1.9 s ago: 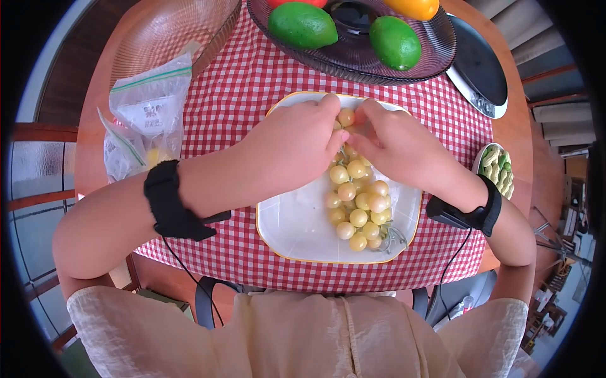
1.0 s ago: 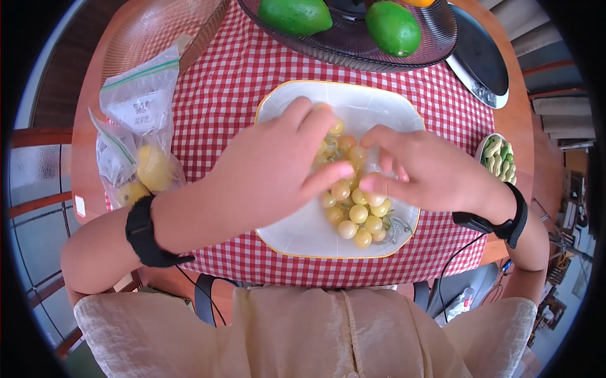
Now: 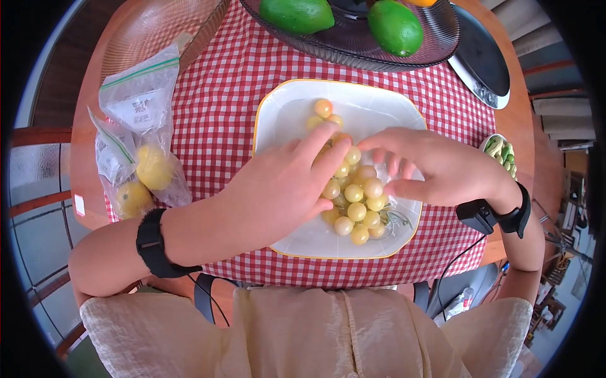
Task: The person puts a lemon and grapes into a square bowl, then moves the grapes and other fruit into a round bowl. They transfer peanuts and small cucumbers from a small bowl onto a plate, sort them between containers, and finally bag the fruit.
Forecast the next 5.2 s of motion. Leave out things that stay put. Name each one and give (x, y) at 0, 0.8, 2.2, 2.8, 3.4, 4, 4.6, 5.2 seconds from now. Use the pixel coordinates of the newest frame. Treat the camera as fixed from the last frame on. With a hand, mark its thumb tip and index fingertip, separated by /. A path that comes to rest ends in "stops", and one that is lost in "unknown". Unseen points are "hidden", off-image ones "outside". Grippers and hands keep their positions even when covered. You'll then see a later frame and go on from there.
bunch of yellow-green grapes: (348, 176) (340, 166) (335, 171) (337, 172) (330, 170) (321, 171) (355, 167) (359, 162)
left hand: (326, 209)/(345, 147) (318, 185)/(349, 163) (311, 189)/(324, 159) (317, 193)/(331, 162) (314, 190)/(324, 157) (281, 206)/(291, 191) (325, 191)/(309, 203) (381, 199)/(379, 211)
right hand: (390, 189)/(365, 149) (380, 169)/(377, 153) (396, 206)/(400, 193) (369, 132)/(377, 124) (338, 203)/(343, 216) (345, 208)/(332, 161) (380, 194)/(375, 145) (382, 205)/(373, 150)

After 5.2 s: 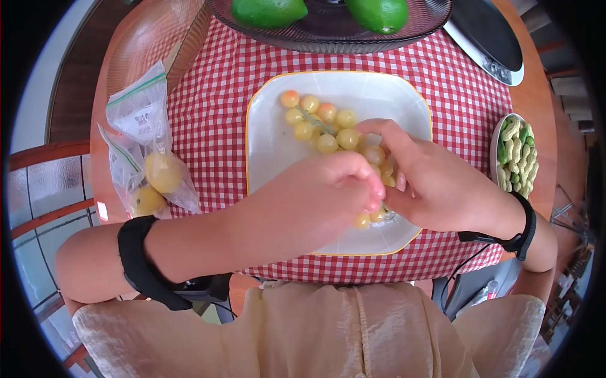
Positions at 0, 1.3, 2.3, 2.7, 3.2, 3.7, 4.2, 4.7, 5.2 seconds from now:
bunch of yellow-green grapes: (350, 154) (326, 149) (339, 154) (347, 161) (355, 173) (343, 159) (345, 169) (341, 160) (339, 162)
left hand: (371, 194)/(374, 206) (336, 153)/(341, 140) (296, 175)/(303, 168) (290, 131)/(340, 129) (318, 97)/(332, 105) (309, 122)/(307, 109) (279, 101)/(305, 99) (300, 125)/(305, 99) (301, 148)/(295, 96)
right hand: (380, 199)/(368, 140) (357, 160)/(352, 120) (359, 158)/(344, 139) (381, 151)/(347, 154) (383, 181)/(351, 166) (361, 188)/(349, 140) (371, 183)/(340, 138) (361, 181)/(339, 138) (356, 180)/(334, 140)

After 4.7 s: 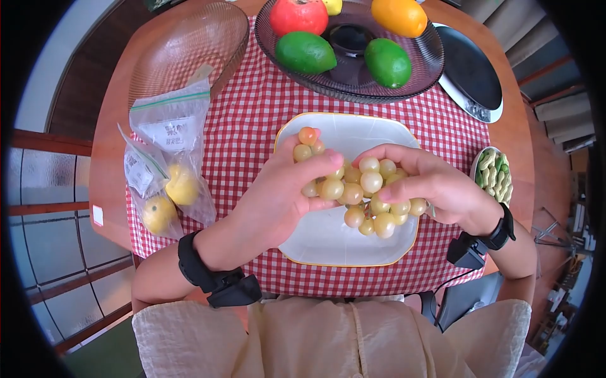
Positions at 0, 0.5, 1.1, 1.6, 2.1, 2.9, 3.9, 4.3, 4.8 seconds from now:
bunch of yellow-green grapes: (360, 182) (357, 185) (358, 183) (353, 168) (360, 179) (356, 248) (357, 242) (387, 183) (457, 49)
left hand: (334, 155)/(333, 136) (331, 172)/(321, 132) (331, 168)/(323, 129) (336, 184)/(295, 87) (333, 199)/(319, 104) (358, 271)/(367, 289) (361, 266)/(368, 284) (377, 220)/(399, 162) (448, 4)/(448, 14)
right hand: (377, 196)/(356, 167) (374, 195)/(352, 169) (378, 192)/(356, 168) (384, 212)/(363, 147) (386, 209)/(371, 153) (381, 250)/(380, 234) (385, 240)/(380, 222) (403, 215)/(402, 155) (481, 35)/(450, 39)

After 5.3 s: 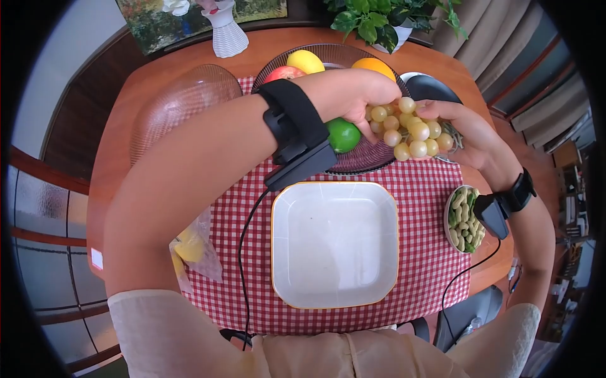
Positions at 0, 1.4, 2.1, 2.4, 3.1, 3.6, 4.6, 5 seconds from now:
bunch of yellow-green grapes: (409, 128) (359, 103) (346, 93) (345, 94) (357, 100) (355, 105) stops
green lime: (341, 135) (323, 107) (328, 123) (345, 138) (357, 143) stops
orange: (373, 71) (373, 71) (373, 71) (373, 71) (357, 64) (363, 65) (367, 72) (372, 76)
yellow lemon: (305, 63) hidden hidden hidden hidden hidden (332, 67) (324, 64)
left hand: (402, 103)/(404, 115) (355, 55)/(338, 65) (342, 71)/(326, 72) (328, 63)/(324, 61) (334, 64)/(327, 52) (330, 70)/(317, 60) (338, 56)/(320, 45) (295, 69)/(291, 63)
right hand: (419, 105)/(402, 115) (366, 101)/(367, 95) (344, 135)/(325, 101) (369, 151)/(345, 122) (355, 72)/(364, 45) (358, 73)/(373, 51) (357, 75)/(376, 51) (385, 53)/(394, 51)

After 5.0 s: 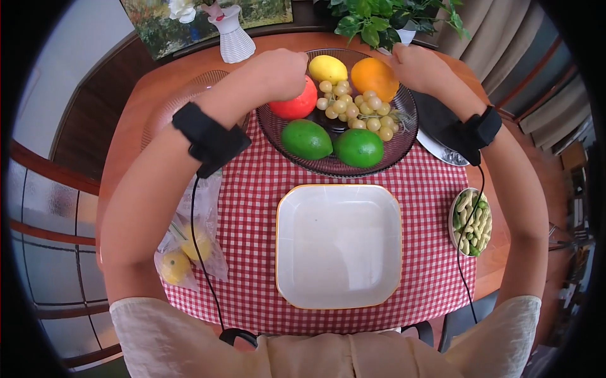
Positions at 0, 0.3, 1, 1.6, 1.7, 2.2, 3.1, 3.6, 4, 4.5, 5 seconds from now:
green lime: (359, 148) (359, 148) (348, 147) stops
green lime: (306, 140) (306, 140) (313, 126) (307, 124) stops
small bowl of peanuts and cucumbers: (471, 222) (471, 222) (471, 222) (471, 222) (471, 222) (471, 222) (471, 222) (471, 222) (476, 220) (486, 220) (493, 219)
left hand: (299, 76)/(295, 69) (309, 106)/(298, 84) (311, 123)/(299, 92) (247, 63)/(240, 62) (220, 68)/(219, 63) (171, 67)/(151, 74) (166, 177)/(170, 157) (479, 184)/(465, 179) (474, 192)/(452, 190) (484, 197)/(471, 209) (473, 179)/(464, 173)
right hand: (387, 57)/(396, 55) (399, 79)/(402, 77) (362, 163)/(359, 129) (412, 75)/(414, 64) (421, 83)/(422, 74) (438, 116)/(447, 116) (472, 159)/(473, 158) (486, 166)/(479, 183) (496, 185)/(483, 200) (500, 185)/(484, 199) (504, 198)/(497, 201)

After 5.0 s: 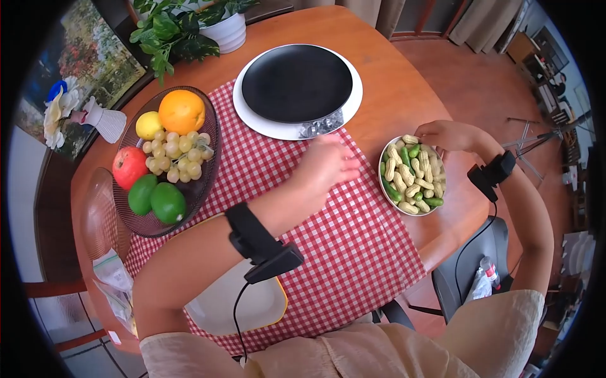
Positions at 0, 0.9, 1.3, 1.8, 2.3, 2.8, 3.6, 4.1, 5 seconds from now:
white square bowl with yellow rim: (230, 279) (230, 279) (227, 275) (226, 274) (197, 285) (186, 285) stops
left hand: (343, 148)/(338, 140) (220, 243)/(230, 228) (168, 278)/(166, 257) (163, 274)/(180, 269) (143, 281)/(160, 280) (138, 282)/(153, 279) (144, 291)/(155, 278) (146, 292)/(153, 277) (148, 294)/(154, 277)
right hand: (422, 140)/(417, 145) (321, 170)/(326, 175) (234, 242)/(249, 256) (219, 230)/(244, 245) (173, 245)/(204, 260) (162, 250)/(189, 264) (168, 251)/(194, 265) (169, 251)/(192, 265) (173, 253)/(194, 266)

